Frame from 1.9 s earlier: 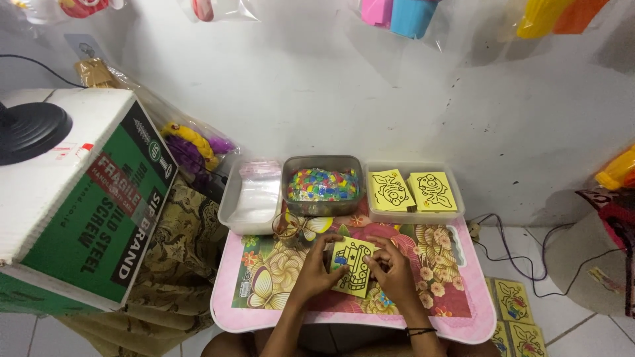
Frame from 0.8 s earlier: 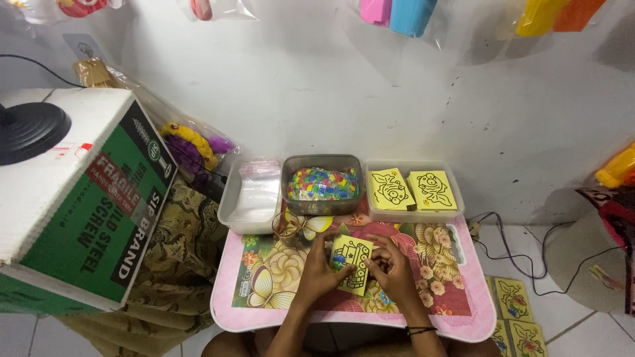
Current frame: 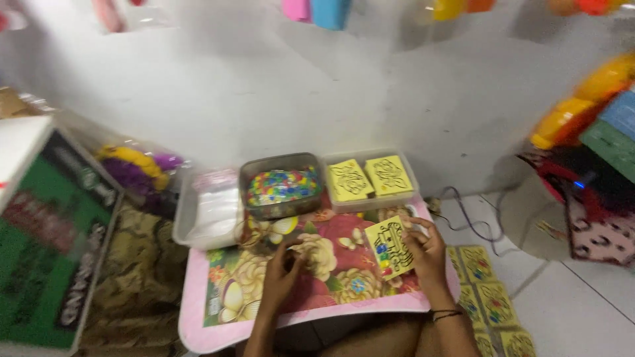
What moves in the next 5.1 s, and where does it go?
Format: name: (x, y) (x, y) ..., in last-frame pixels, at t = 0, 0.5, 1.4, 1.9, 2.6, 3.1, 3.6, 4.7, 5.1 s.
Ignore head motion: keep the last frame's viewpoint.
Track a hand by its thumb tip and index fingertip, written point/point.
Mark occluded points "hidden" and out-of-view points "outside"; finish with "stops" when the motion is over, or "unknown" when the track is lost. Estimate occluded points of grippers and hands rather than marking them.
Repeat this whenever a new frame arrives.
bagged yellow boat card with colored pieces: (390, 248) (511, 272) (480, 293) (466, 290) (467, 289) hidden hidden hidden hidden
left hand: (305, 258)/(303, 242) (313, 261)/(314, 255) (312, 262)/(311, 258) (309, 261)/(309, 260) (310, 263)/(311, 259) (322, 262)/(322, 257) (316, 266)/(319, 263) (224, 216)/(223, 214) (221, 219)/(221, 223)
right hand: (405, 239)/(410, 221) (533, 266)/(532, 259) (492, 291)/(493, 281) (476, 294)/(484, 288) (465, 301)/(469, 288) (482, 230)/(481, 221) (324, 259)/(326, 231) (344, 242)/(340, 249) (345, 237)/(342, 247)

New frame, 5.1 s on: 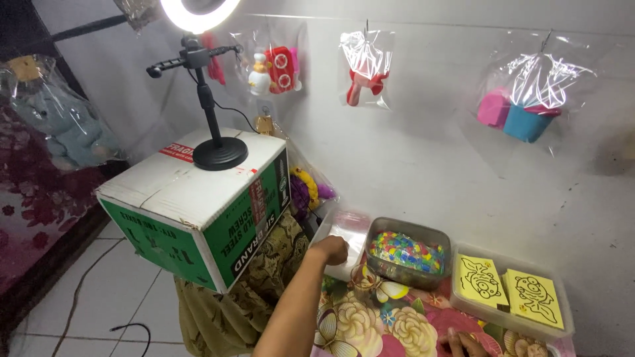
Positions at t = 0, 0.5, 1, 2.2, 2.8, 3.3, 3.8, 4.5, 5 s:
clear plastic bag: hidden (347, 242) (410, 234) (440, 334) (436, 332) (435, 327) stops
left hand: (343, 251)/(340, 255) (339, 246)/(340, 252) (402, 230)/(405, 232) (425, 334)/(430, 308) (420, 322)/(419, 297) (414, 316)/(411, 291) (416, 315)/(416, 298) (417, 316)/(420, 321) (409, 309)/(416, 319)
right hand: (450, 333)/(442, 341) (450, 332)/(442, 343) (455, 337)/(447, 347) (454, 339)/(453, 329) (467, 335)/(470, 329) (461, 339)/(466, 334) (467, 337)/(448, 331) (486, 336)/(453, 331) (506, 340)/(491, 323)

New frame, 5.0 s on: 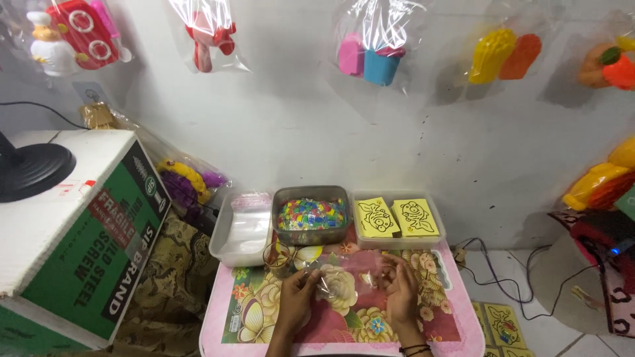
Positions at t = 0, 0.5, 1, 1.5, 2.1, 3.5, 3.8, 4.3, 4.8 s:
clear plastic bag: (345, 279) (340, 275) (333, 273) (335, 269) (340, 275) (339, 272) (340, 269) (344, 278) (345, 278)
yellow card with fish drawing: (376, 217) (376, 217) (378, 213) (390, 245) (380, 253) (392, 255) (388, 257) (380, 264) (376, 266)
left hand: (318, 274)/(327, 279) (307, 275)/(313, 281) (303, 271)/(313, 273) (304, 270)/(311, 279) (308, 272)/(316, 275) (316, 273)/(323, 272) (314, 271)/(321, 272) (329, 283)/(333, 276) (327, 280)/(331, 275)
right hand: (399, 266)/(386, 256) (393, 229)/(394, 224) (383, 226)/(396, 217) (405, 250)/(405, 236) (391, 266)/(404, 263) (402, 260)/(411, 248) (397, 263)/(407, 248) (390, 263)/(393, 246) (383, 270)/(393, 251)

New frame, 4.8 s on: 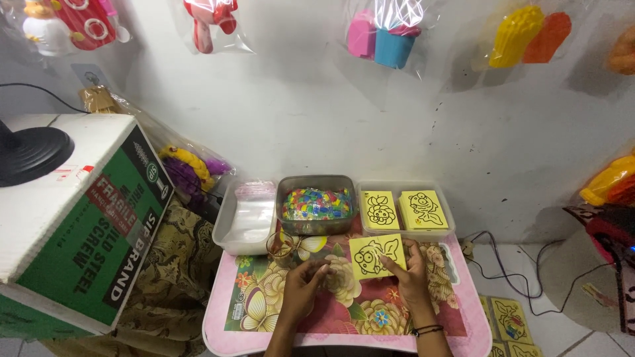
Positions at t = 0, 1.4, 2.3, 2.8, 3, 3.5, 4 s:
clear plastic bag: (345, 268) (349, 269) (345, 269) (340, 263) (336, 263) (329, 260) (330, 260)
yellow card with fish drawing: (377, 257) (336, 270) (331, 269) (325, 264) stops
left hand: (326, 270)/(330, 265) (328, 276)/(327, 261) (325, 274)/(325, 266) (320, 268)/(319, 258) (319, 268)/(318, 259) (319, 266)/(318, 258) (319, 265)/(317, 253)
right hand: (384, 260)/(394, 242) (370, 270)/(363, 269) (372, 270)/(364, 269) (397, 244)/(389, 245) (376, 226)/(373, 222) (305, 210)/(304, 203) (307, 211)/(307, 204)

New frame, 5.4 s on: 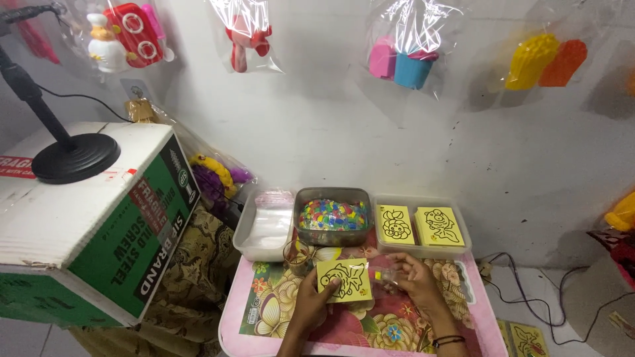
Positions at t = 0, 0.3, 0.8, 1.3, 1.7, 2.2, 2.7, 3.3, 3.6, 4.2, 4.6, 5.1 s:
clear plastic bag: (359, 279) (358, 281) (360, 291) (358, 300) (363, 299) (365, 300) (364, 299) (365, 299) (364, 298) (367, 302) (369, 305) (369, 307)
yellow card with fish drawing: (344, 280) (344, 282) (349, 292) (349, 302) (354, 301) (355, 302) (354, 302) (355, 302) (355, 301) (357, 304) stops
small packet of colored pieces: (382, 276) (364, 273) (354, 281) (351, 289) (350, 283) (348, 282) (349, 281) (349, 279) (348, 280) (351, 283) (350, 286) (351, 288)
left hand: (337, 280)/(337, 273) (338, 284)/(337, 273) (345, 293)/(343, 279) (344, 296)/(343, 292) (342, 290)/(346, 291) (344, 291)/(346, 293) (342, 288)/(346, 294) (342, 288)/(346, 292) (342, 288)/(345, 293) (347, 293)/(347, 296) stops
right hand: (387, 277)/(388, 258) (373, 279)/(377, 258) (360, 284)/(369, 280) (364, 296)/(361, 287) (364, 290)/(363, 288) (361, 292)/(365, 291) (363, 292)/(361, 289) (366, 287)/(368, 282) (366, 287)/(366, 286) (363, 289)/(363, 287) (364, 291)/(363, 293) (365, 294)/(365, 295)

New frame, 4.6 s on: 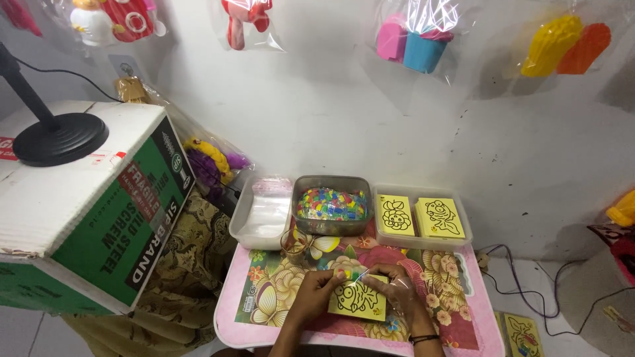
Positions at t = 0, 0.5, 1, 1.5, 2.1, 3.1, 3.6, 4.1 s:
clear plastic bag: (368, 295) (369, 296) (368, 296) (365, 297) (367, 293) (364, 287) (362, 275) (356, 276)
yellow card with fish drawing: (357, 297) (359, 298) (358, 298) (355, 300) (358, 296) (354, 289) (350, 278) (348, 278)
small packet of colored pieces: (349, 275) (351, 277) (350, 277) (347, 280) (350, 275) (345, 268) (338, 261) (336, 260)
left hand: (343, 277)/(346, 290) (344, 281)/(348, 286) (348, 282)/(350, 276) (350, 284)/(347, 284) (348, 281)/(349, 281) (340, 274)/(341, 288) (333, 268)/(340, 273) (330, 268)/(337, 272)
right hand: (364, 280)/(363, 282) (365, 284)/(365, 284) (363, 284)/(363, 285) (359, 285)/(357, 284) (365, 280)/(363, 280) (374, 269)/(370, 266) (414, 252)/(400, 242) (396, 231)/(400, 221)

